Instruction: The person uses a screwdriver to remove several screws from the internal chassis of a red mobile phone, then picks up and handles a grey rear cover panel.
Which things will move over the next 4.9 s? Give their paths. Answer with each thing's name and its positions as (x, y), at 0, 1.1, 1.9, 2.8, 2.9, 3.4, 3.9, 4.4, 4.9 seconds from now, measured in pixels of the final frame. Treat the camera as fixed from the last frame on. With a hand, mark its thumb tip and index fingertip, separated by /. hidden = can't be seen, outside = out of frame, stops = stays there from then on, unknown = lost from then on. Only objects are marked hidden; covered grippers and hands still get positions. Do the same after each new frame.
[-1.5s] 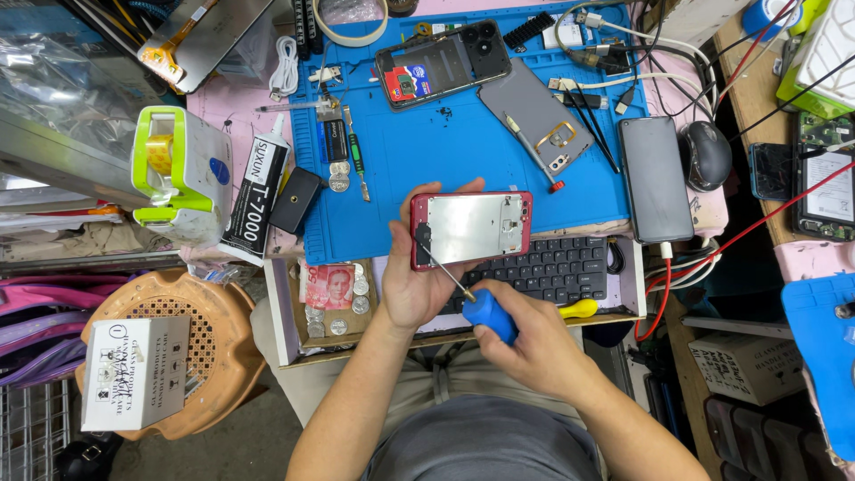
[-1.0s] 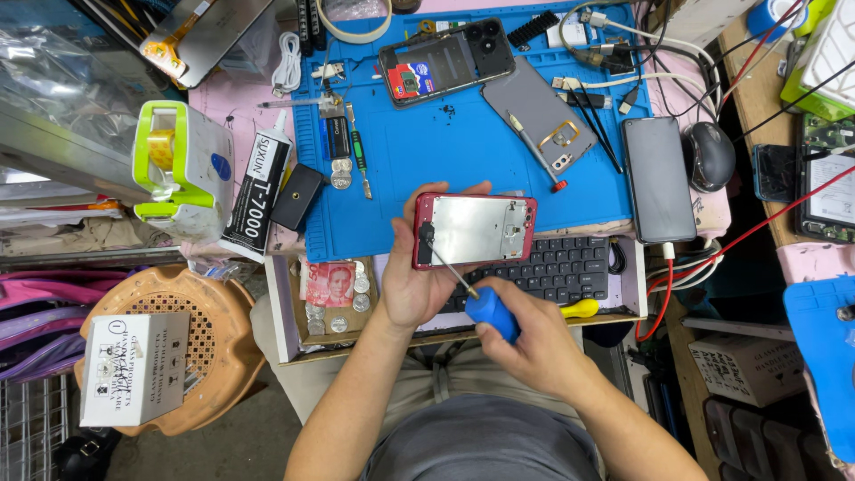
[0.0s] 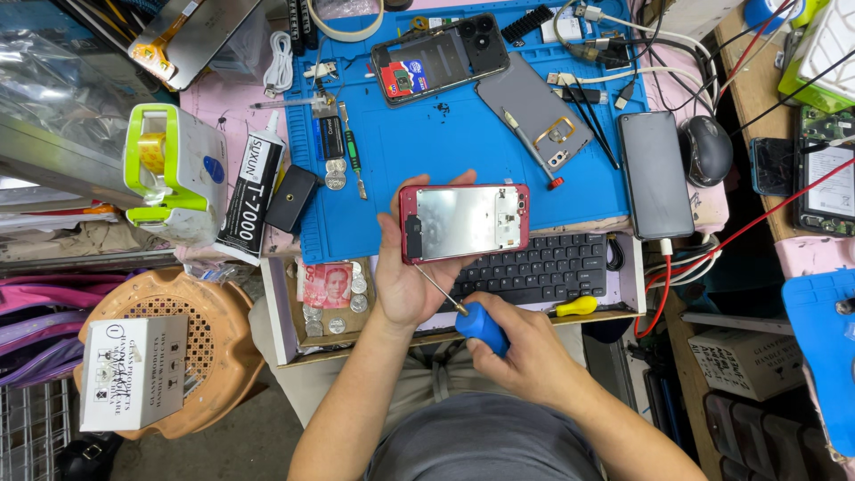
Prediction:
red phone chassis: (464, 222) (449, 211) (416, 201) (423, 205) (425, 205) (436, 211) (412, 205) (423, 197) (430, 205)
blue-handled screwdriver: (480, 329) (463, 332) (518, 300) (498, 309) (493, 312) (478, 316) (521, 297) (518, 292) (511, 289)
left hand: (376, 213)/(427, 176) (365, 225)/(401, 175) (314, 213)/(359, 167) (325, 204)/(373, 163) (326, 206)/(374, 164) (338, 207)/(390, 168) (318, 159)/(390, 143) (343, 147)/(407, 138) (352, 151)/(415, 147)
right hand: (472, 345)/(467, 299) (459, 351)/(449, 313) (508, 307)/(515, 274) (489, 323)/(490, 288) (486, 325)/(485, 288) (472, 330)/(471, 289) (512, 308)/(515, 270) (510, 304)/(512, 263) (505, 303)/(505, 262)

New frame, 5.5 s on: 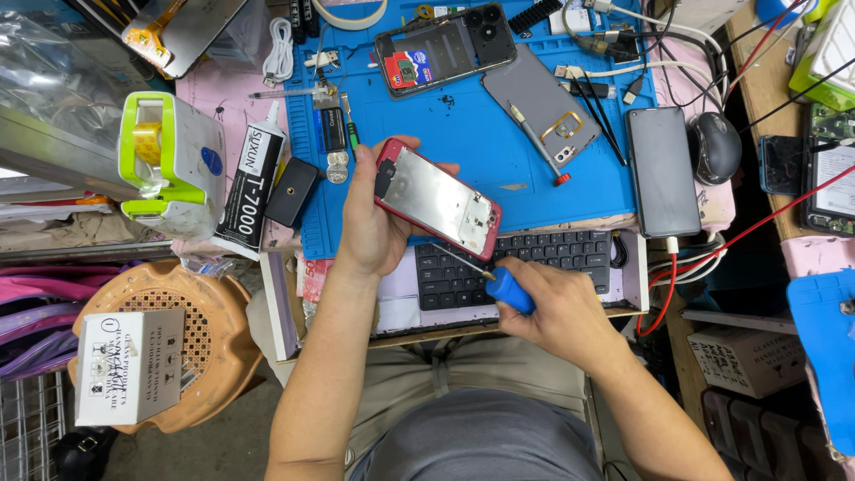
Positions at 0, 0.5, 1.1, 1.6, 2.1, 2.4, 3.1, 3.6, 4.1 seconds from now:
blue-handled screwdriver: (508, 290) (506, 284) (502, 282) (514, 284) (520, 287) (516, 286) (516, 286) (535, 290) (536, 291)
right hand: (502, 303)/(502, 263) (499, 299)/(501, 257) (496, 295)/(497, 253) (509, 299)/(514, 255) (512, 302)/(516, 260) (510, 302)/(514, 260) (510, 300)/(512, 256) (532, 304)/(531, 261) (530, 305)/(530, 265)

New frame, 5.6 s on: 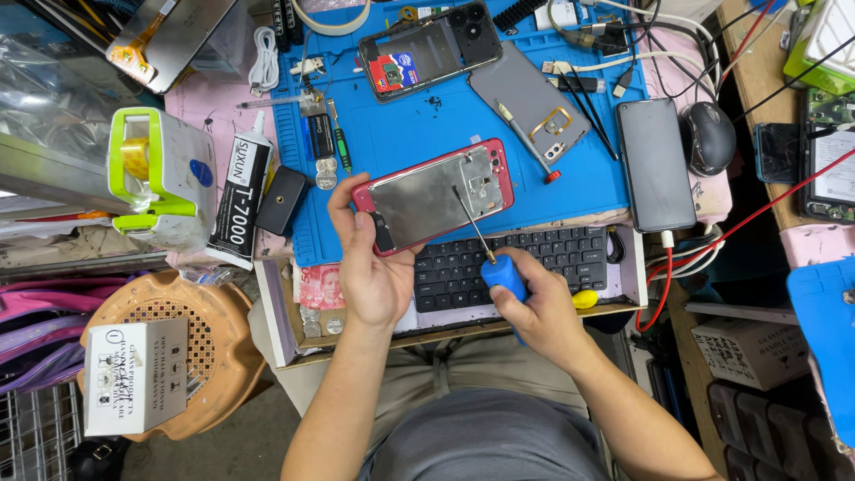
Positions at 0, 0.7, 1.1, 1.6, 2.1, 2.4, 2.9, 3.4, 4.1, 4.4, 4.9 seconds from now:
red phone chassis: (433, 196) (430, 195) (431, 196) (412, 192) (418, 188) stops
blue-handled screwdriver: (502, 278) (504, 272) (497, 276) (510, 284) (515, 290) (506, 298) (465, 326) (461, 323) (426, 305) (442, 317) (453, 321)
small metal blade: (504, 186) (504, 186) (504, 186) (504, 186) (504, 186) (504, 186) (504, 186) (504, 186) (504, 186) (498, 186) (489, 235)
left hand: (359, 211)/(358, 175) (357, 224)/(355, 185) (358, 221)/(354, 185) (373, 209)/(347, 177) (383, 207)/(349, 173) (465, 233)/(466, 221) (425, 231)/(431, 236) (404, 212)/(413, 216) (397, 249)/(418, 254) (437, 261)/(455, 264) (459, 267)/(461, 223)
right hand: (495, 289)/(498, 257) (493, 281)/(499, 248) (489, 289)/(491, 254) (505, 296)/(500, 265) (513, 297)/(502, 273) (509, 307)/(490, 282) (463, 346)/(454, 308) (455, 344)/(452, 302) (514, 233)/(508, 217) (507, 186)/(511, 182) (496, 233)/(503, 224)

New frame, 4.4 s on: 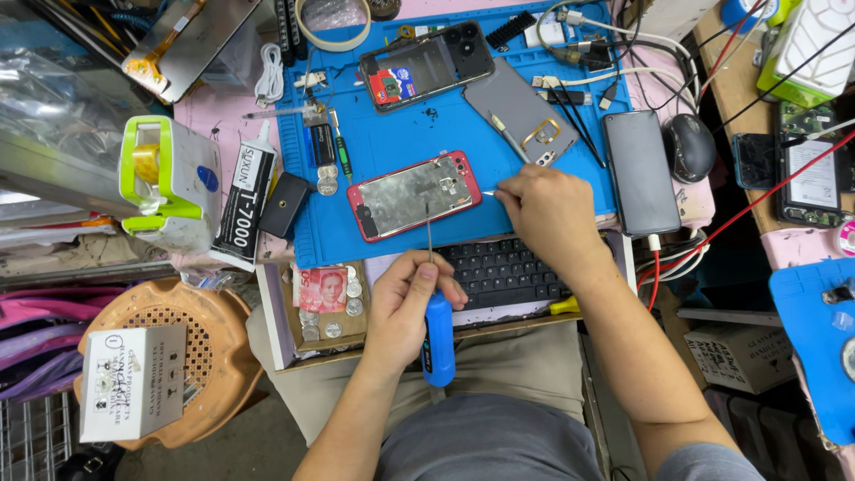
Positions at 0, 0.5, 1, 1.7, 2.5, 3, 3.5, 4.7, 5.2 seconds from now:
blue-handled screwdriver: (437, 319) (448, 323) (444, 319) (437, 351) (428, 392) hidden hidden (471, 328) (481, 336)
small metal blade: (490, 194) (481, 240) (476, 242) (483, 247) (482, 253) (487, 254) hidden (523, 187) (523, 187)
left hand: (432, 264)/(449, 268) (453, 270)/(455, 229) (462, 287)/(470, 244) (467, 300)/(478, 249) (468, 303)/(478, 257) (459, 314)/(481, 258) (456, 331)/(494, 275) (470, 286)/(471, 268) (443, 251)/(453, 247)
right hand: (498, 194)/(503, 190) (489, 238)/(494, 229) (483, 247)/(480, 243) (496, 246)/(497, 250) (499, 255)/(497, 258) (501, 250)/(498, 256) (532, 226)/(526, 235) (464, 334)/(469, 273) (466, 349)/(469, 305)

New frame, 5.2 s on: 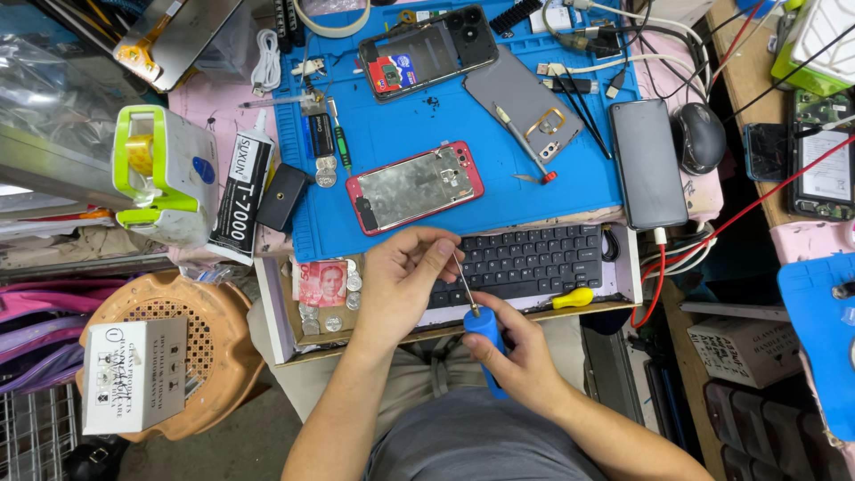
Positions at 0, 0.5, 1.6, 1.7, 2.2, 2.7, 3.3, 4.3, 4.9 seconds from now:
blue-handled screwdriver: (484, 330) (503, 319) (492, 336) (501, 328) (525, 309) (514, 313) (558, 295) (546, 282) (639, 190)
left hand: (446, 243)/(456, 240) (451, 255)/(455, 261) (404, 223)/(406, 224) (429, 258)/(433, 232) (427, 311)/(416, 307) (413, 316)/(399, 313) (405, 292)/(392, 298) (343, 231)/(346, 214) (391, 208)/(383, 178)
right hand: (468, 343)/(472, 298) (501, 318)/(488, 282) (475, 349)/(482, 298) (477, 347)/(486, 291) (517, 337)/(511, 284) (510, 336)/(500, 286) (548, 316)/(544, 267) (550, 290)/(531, 256) (599, 193)/(635, 168)

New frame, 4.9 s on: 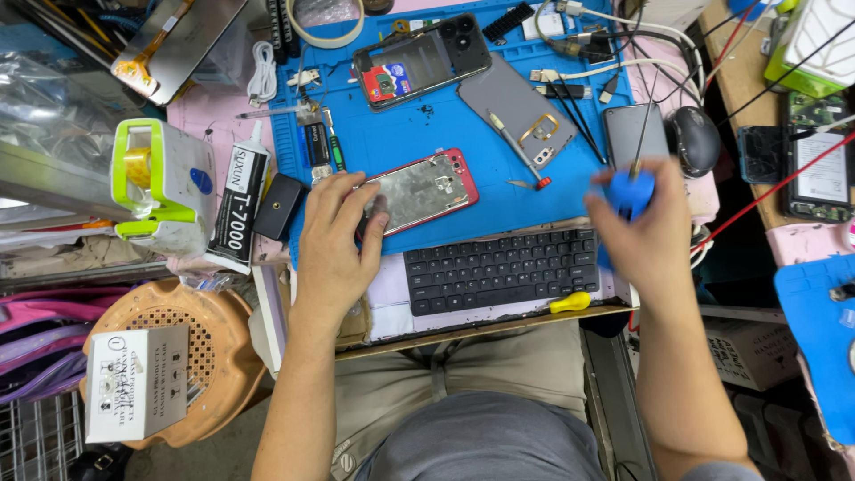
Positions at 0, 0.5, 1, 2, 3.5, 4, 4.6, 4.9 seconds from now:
blue-handled screwdriver: (629, 195) (564, 129) (560, 129) (559, 120) (513, 251) (530, 255) (489, 272) (503, 295)
grey rear cover panel: (517, 112) (517, 112) (508, 109) (516, 98) (450, 203) (438, 258) (400, 224) (375, 175)
left hand: (382, 218)/(373, 188) (381, 219)/(369, 187) (401, 236)/(371, 176) (411, 228)/(397, 157) (461, 252)/(450, 217) (397, 274)/(383, 205) (431, 233)/(434, 220) (403, 209)/(376, 178)
right hand: (589, 198)/(624, 174) (541, 154)/(573, 117) (541, 154)/(570, 118) (542, 156)/(568, 108) (485, 252)/(497, 229) (507, 247)/(518, 228) (476, 258)/(476, 239) (497, 307)/(489, 267)

